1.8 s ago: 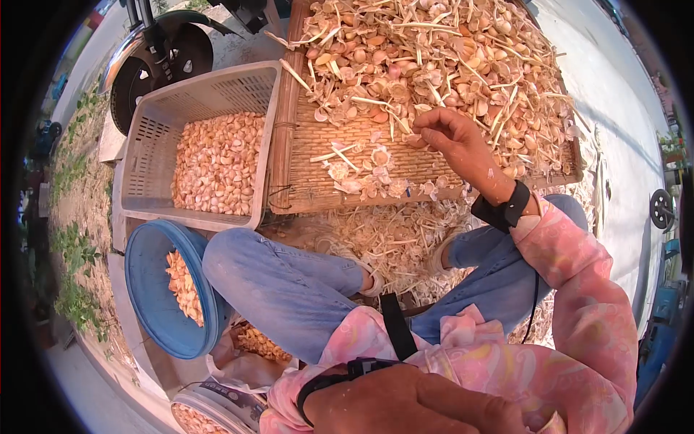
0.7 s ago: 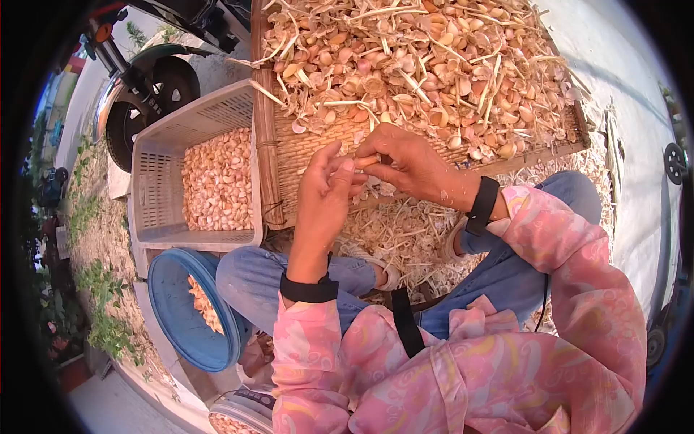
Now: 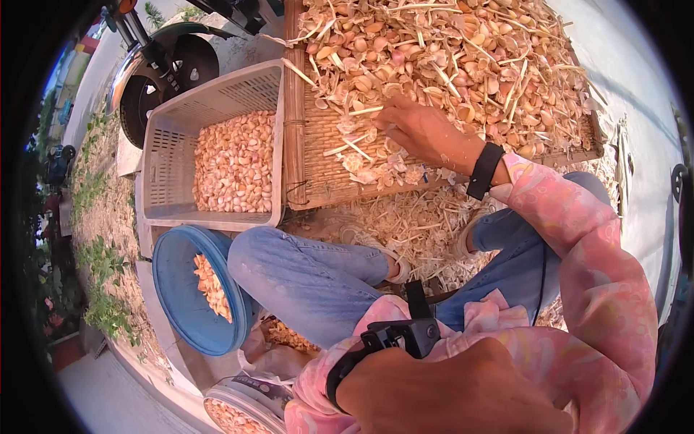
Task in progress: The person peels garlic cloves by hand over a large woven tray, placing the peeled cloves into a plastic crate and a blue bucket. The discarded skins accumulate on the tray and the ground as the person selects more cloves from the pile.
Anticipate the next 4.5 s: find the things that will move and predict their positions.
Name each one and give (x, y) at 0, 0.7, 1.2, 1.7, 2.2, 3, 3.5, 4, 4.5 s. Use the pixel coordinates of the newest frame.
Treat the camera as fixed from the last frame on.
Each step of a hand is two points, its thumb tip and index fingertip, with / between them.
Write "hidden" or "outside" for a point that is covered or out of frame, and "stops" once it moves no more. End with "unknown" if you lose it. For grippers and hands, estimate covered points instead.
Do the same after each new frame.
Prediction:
cream garlic clove: hidden hidden hidden hidden hidden hidden hidden (401, 158) (389, 166)
left hand: outside outside (283, 161)/(276, 148) (347, 116)/(350, 113) (379, 153)/(394, 155) (250, 224)/(241, 211) (379, 134)/(376, 124) (392, 144)/(390, 136) (377, 158)/(379, 147)
right hand: (391, 131)/(385, 118) (367, 121)/(360, 112) (350, 125)/(345, 117) (353, 131)/(352, 111) (407, 172)/(419, 161) (388, 138)/(381, 129) (404, 142)/(400, 130) (413, 155)/(415, 147) (538, 340)/(519, 330)

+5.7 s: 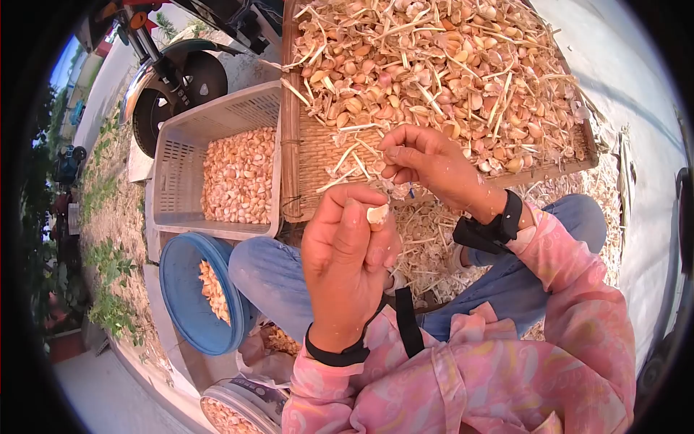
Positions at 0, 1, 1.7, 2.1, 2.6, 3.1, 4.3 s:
left hand: (346, 205)/(372, 192) (324, 176)/(314, 160) (400, 183)/(391, 173) outside/(506, 425) outside (247, 187)/(237, 172) (336, 243)/(374, 240)
right hand: (389, 146)/(381, 150) (404, 129)/(380, 156) (411, 131)/(371, 152) (392, 145)/(391, 132) (381, 137)/(374, 124) (371, 158)/(368, 150) (373, 287)/(354, 258)

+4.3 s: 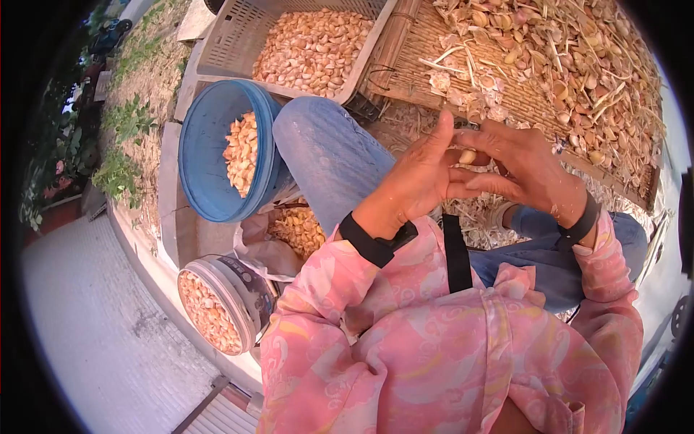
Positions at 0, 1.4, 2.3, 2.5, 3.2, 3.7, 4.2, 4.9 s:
pinkish white garlic clove: hidden hidden hidden hidden hidden hidden (507, 55) (436, 3)
left hand: (450, 117)/(478, 138) (482, 48)/(482, 39) (533, 99)/(529, 87) (521, 95)/(517, 83) (421, 34)/(418, 20) (481, 49)/(484, 41) (508, 47)/(510, 47) unknown
right hand: (471, 183)/(464, 141) (516, 110)/(514, 104) (542, 82)/(537, 96) (529, 85)/(525, 88) (496, 96)/(495, 96) (508, 87)/(506, 88) (510, 103)/(511, 99) (484, 83)/(486, 77)

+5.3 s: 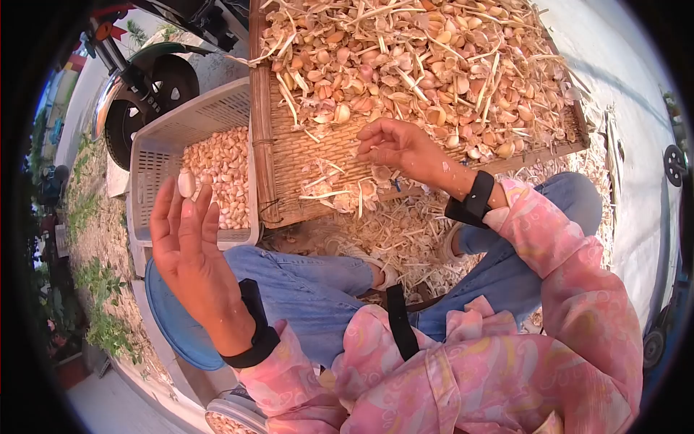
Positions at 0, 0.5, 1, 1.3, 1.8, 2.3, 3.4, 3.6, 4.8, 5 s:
small yellowish garlic clove: hidden hidden (382, 166) (350, 154) (297, 137) hidden hidden hidden hidden hidden
left hand: (183, 212)/(179, 190) (374, 154)/(383, 143) (384, 175)/(369, 153) (371, 121)/(369, 113) (305, 138)/(301, 138) (205, 250)/(198, 241) (369, 129)/(370, 113) (364, 137)/(359, 122) (368, 169)/(350, 144) (375, 181)/(364, 152)
right hand: (369, 157)/(361, 142) (390, 152)/(376, 122) (397, 163)/(392, 150) (403, 192)/(405, 184) (408, 149)/(404, 132) (411, 140)/(402, 122) (397, 146)/(394, 141) (388, 144)/(388, 137) (382, 173)/(379, 161) (385, 180)/(389, 172)

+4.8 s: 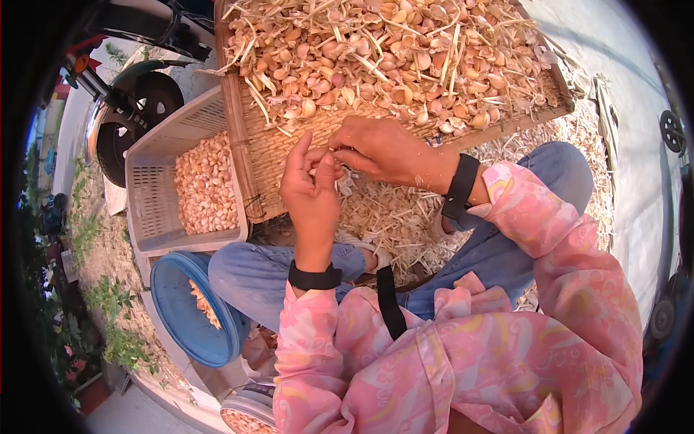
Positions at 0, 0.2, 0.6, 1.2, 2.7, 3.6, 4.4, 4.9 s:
slender white garlic clove: hidden hidden hidden hidden hidden (326, 152) (320, 173) (312, 177)
left hand: (330, 155)/(313, 134) (339, 166)/(325, 140) (220, 173)/(215, 160) (336, 120)/(335, 116) (196, 257)/(192, 250) (324, 160)/(320, 145) (302, 183)/(305, 169) (303, 171)/(317, 160)
right hand: (344, 157)/(339, 146) (347, 164)/(352, 156) (362, 176)/(373, 170) (369, 128)/(371, 121) (342, 127)/(335, 119) (329, 159)/(334, 145) (343, 182)/(341, 171) (327, 181)/(323, 166)

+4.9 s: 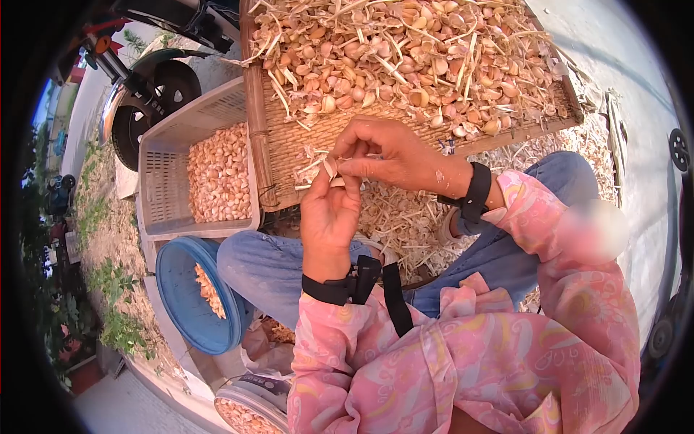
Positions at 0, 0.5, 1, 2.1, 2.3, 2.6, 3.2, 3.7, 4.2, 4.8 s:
slender white garlic clove: (331, 167) (352, 175) (233, 147) hidden hidden hidden hidden hidden hidden hidden
plump cream garlic clove: (327, 103) (327, 103) (327, 103) (337, 114) (339, 117) (342, 127) (346, 152) (329, 152) (319, 190) hidden
curved white garlic clove: hidden hidden hidden hidden hidden hidden (312, 114) (312, 114) (312, 114) (311, 130)
left hand: (322, 162)/(335, 152) (339, 170)/(346, 160) (222, 171)/(228, 153) (338, 113)/(333, 103) (337, 114)/(340, 108) (341, 132)/(341, 129) (335, 144)/(342, 148) (316, 143)/(325, 142) (307, 174)/(326, 165) (184, 271)/(187, 267)
right hand: (345, 171)/(343, 156) (349, 155)/(361, 152) (365, 169)/(373, 164) (367, 136)/(373, 131) (353, 126)/(356, 114) (350, 140)/(351, 119) (352, 161)/(353, 150) (351, 141)/(353, 139) (354, 163)/(364, 148) (315, 121)/(308, 114)

